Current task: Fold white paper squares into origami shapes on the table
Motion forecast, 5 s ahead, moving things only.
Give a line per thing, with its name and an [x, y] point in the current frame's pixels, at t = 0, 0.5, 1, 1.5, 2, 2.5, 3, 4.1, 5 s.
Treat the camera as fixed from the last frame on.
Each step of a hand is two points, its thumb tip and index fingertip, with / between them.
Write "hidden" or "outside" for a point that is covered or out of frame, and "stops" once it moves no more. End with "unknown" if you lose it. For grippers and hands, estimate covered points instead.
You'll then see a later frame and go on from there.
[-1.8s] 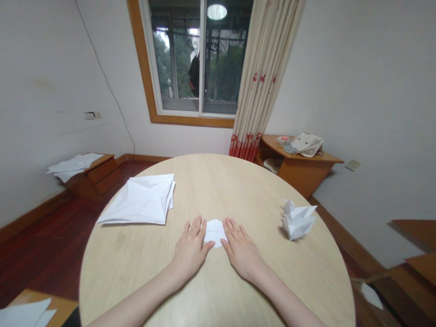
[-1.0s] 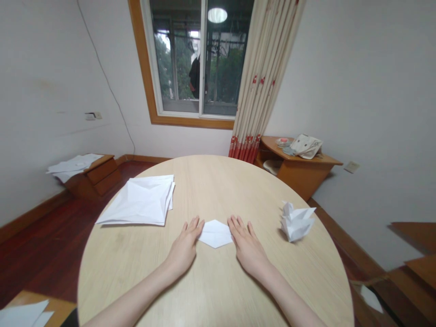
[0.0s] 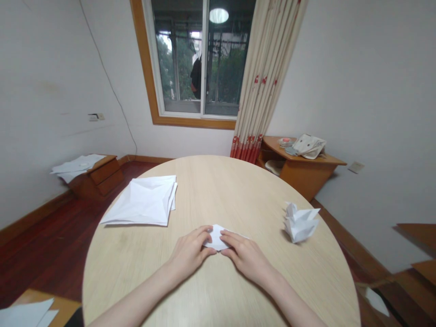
left hand: [212, 250]/[213, 244] [213, 246]/[212, 249] [212, 242]/[212, 245] [212, 242]/[213, 245] [213, 242]/[212, 239] [211, 247]/[212, 240] [205, 248]/[210, 241] [208, 245]/[221, 239] [213, 245]/[217, 236]
right hand: [225, 249]/[216, 240] [224, 245]/[223, 250] [224, 241]/[220, 243] [222, 239]/[220, 241] [221, 240]/[222, 240] [221, 244]/[224, 240] [229, 246]/[227, 239] [228, 241]/[216, 231] [224, 244]/[216, 241]

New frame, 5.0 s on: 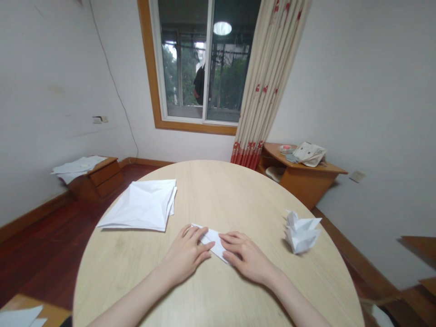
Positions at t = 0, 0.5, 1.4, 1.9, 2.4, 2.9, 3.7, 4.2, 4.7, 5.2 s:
left hand: [211, 253]/[216, 244] [210, 253]/[210, 242] [203, 246]/[210, 247] [213, 263]/[220, 250] [212, 258]/[220, 254] [210, 253]/[219, 244] [213, 251]/[215, 248] [214, 253]/[214, 247] [210, 257]/[214, 248] [203, 257]/[213, 248]
right hand: [223, 253]/[215, 249] [223, 255]/[215, 253] [223, 266]/[214, 268] [222, 261]/[217, 263] [219, 257]/[217, 260] [220, 251]/[220, 256] [221, 250]/[220, 252] [221, 251]/[219, 250] [227, 253]/[221, 249] [234, 256]/[221, 245]

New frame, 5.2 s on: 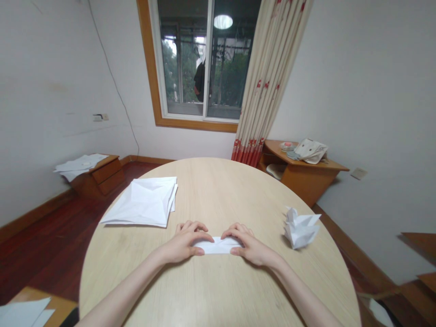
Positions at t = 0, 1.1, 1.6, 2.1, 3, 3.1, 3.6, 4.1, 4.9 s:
left hand: [204, 252]/[213, 244] [211, 248]/[218, 246] [212, 253]/[218, 249] [212, 247]/[217, 250] [210, 243]/[214, 238] [211, 243]/[214, 239] [210, 243]/[208, 241] [209, 244]/[211, 244] [204, 248]/[209, 243]
right hand: [234, 251]/[222, 240] [233, 251]/[218, 249] [224, 256]/[215, 251] [223, 250]/[214, 250] [221, 242]/[217, 241] [221, 242]/[217, 241] [222, 242]/[220, 243] [222, 242]/[219, 245] [225, 241]/[223, 245]

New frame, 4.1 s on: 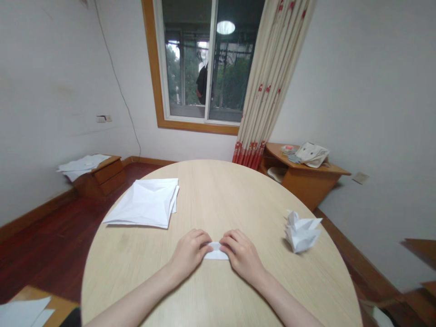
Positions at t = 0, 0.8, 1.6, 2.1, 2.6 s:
small folded white paper: [216, 251] [216, 242] [215, 246] stops
right hand: [223, 245]/[220, 247] [226, 244]/[224, 248] [225, 250]/[223, 258] [225, 249]/[221, 251] [223, 250]/[217, 252]

